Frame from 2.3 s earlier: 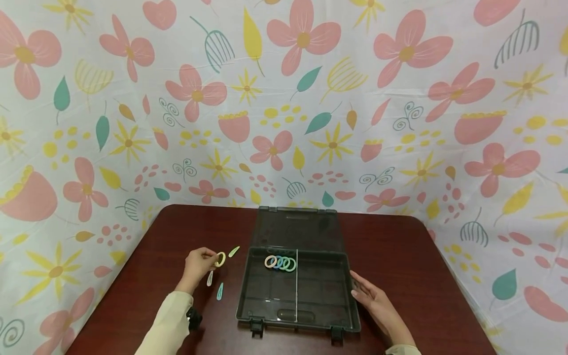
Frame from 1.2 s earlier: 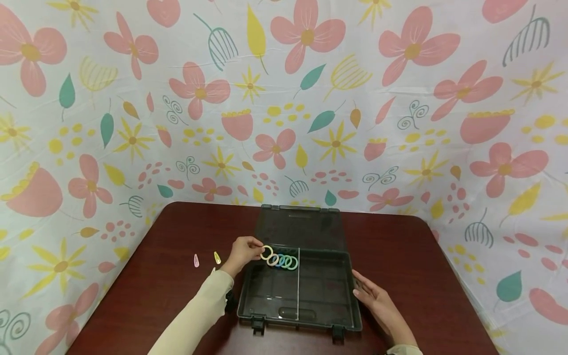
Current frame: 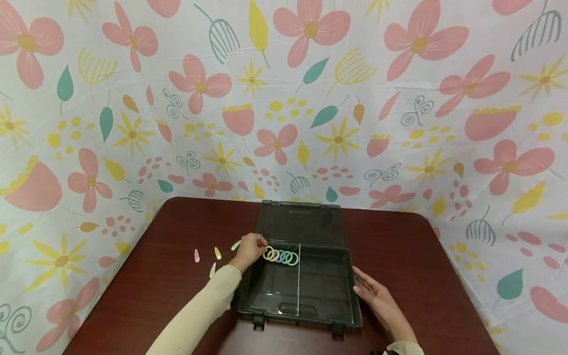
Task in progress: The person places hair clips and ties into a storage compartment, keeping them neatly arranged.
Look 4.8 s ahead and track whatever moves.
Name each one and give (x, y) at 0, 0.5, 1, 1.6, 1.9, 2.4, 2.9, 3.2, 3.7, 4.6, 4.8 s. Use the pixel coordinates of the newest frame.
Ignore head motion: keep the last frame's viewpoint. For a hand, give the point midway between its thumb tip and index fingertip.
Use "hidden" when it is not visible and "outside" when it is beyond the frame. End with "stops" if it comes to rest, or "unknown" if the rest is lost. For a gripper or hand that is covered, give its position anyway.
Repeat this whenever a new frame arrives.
light blue hair clip: (222, 285) (222, 285) (222, 285) (222, 285) (222, 285) (222, 285) (224, 284) (224, 283) (228, 265) (296, 239) (312, 240)
left hand: (276, 248) (270, 242) (250, 238) (235, 247) (234, 261) (229, 282) (230, 282) (231, 282) (236, 266) (304, 239) (321, 240)

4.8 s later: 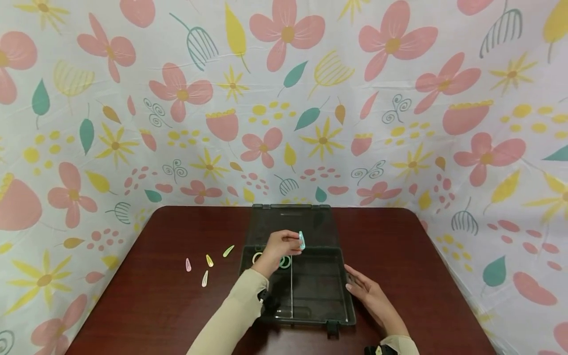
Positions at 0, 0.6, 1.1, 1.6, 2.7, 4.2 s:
light blue hair clip: (302, 241) (334, 251) (337, 261) stops
left hand: (311, 240) (343, 251) (346, 260) (347, 262) (345, 260) (254, 250)

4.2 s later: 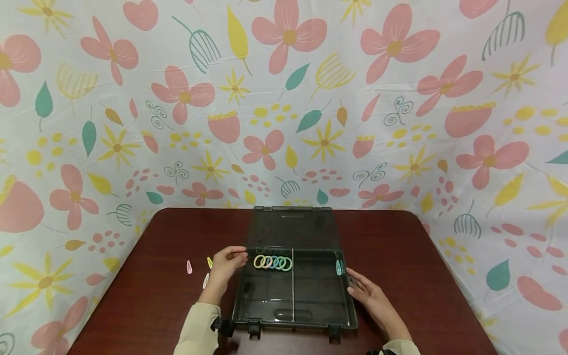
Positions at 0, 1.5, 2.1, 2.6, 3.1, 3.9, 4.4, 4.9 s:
white hair clip: (205, 281) (210, 278) (221, 266) (255, 257) (289, 249) (326, 258) (333, 265) (333, 267)
left hand: (255, 253) (220, 281) (230, 269) (264, 259) (298, 248) (336, 260) (342, 265) (342, 268)

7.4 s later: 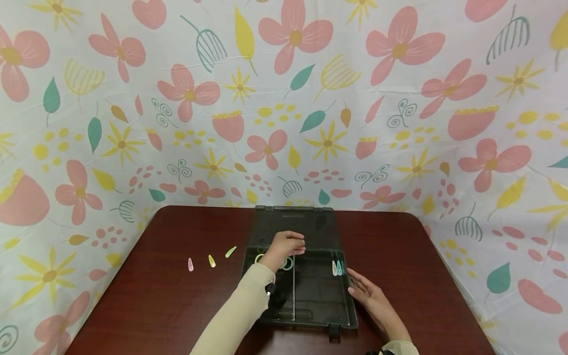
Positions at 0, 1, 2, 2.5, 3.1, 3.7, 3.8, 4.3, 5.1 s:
yellow hair clip: (211, 261) hidden (215, 260) (217, 259) (219, 259) (228, 242) (233, 240) (262, 233) (316, 241)
left hand: (313, 240) (236, 237) (220, 256) (223, 258) (225, 257) (237, 242) (242, 239) (271, 233) (325, 241)

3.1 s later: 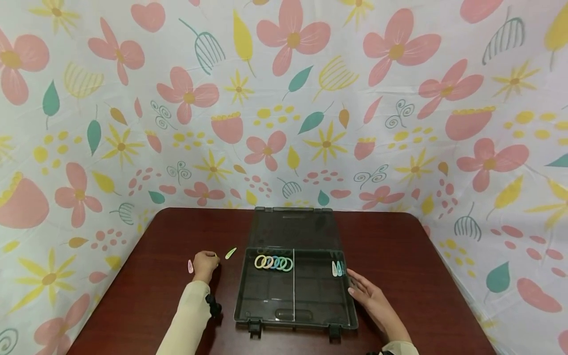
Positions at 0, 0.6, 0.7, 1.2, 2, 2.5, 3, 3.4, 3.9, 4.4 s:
yellow hair clip: (218, 260) (228, 243) (232, 241) (261, 234) (315, 242) (328, 256) (330, 266) stops
left hand: (225, 258) (237, 243) (241, 240) (270, 234) (324, 241) (338, 256) (339, 268) stops

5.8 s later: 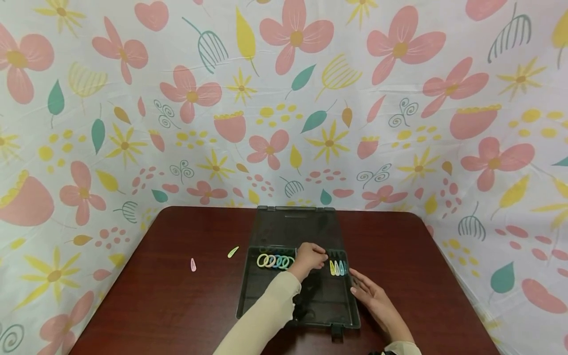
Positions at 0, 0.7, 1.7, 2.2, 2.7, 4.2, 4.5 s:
light green hair clip: (233, 251) (233, 251) (233, 251) (234, 250) (234, 250) (237, 231) (250, 222)
left hand: (336, 255) (280, 233) (239, 247) (242, 252) (243, 252) (247, 232) (261, 223)

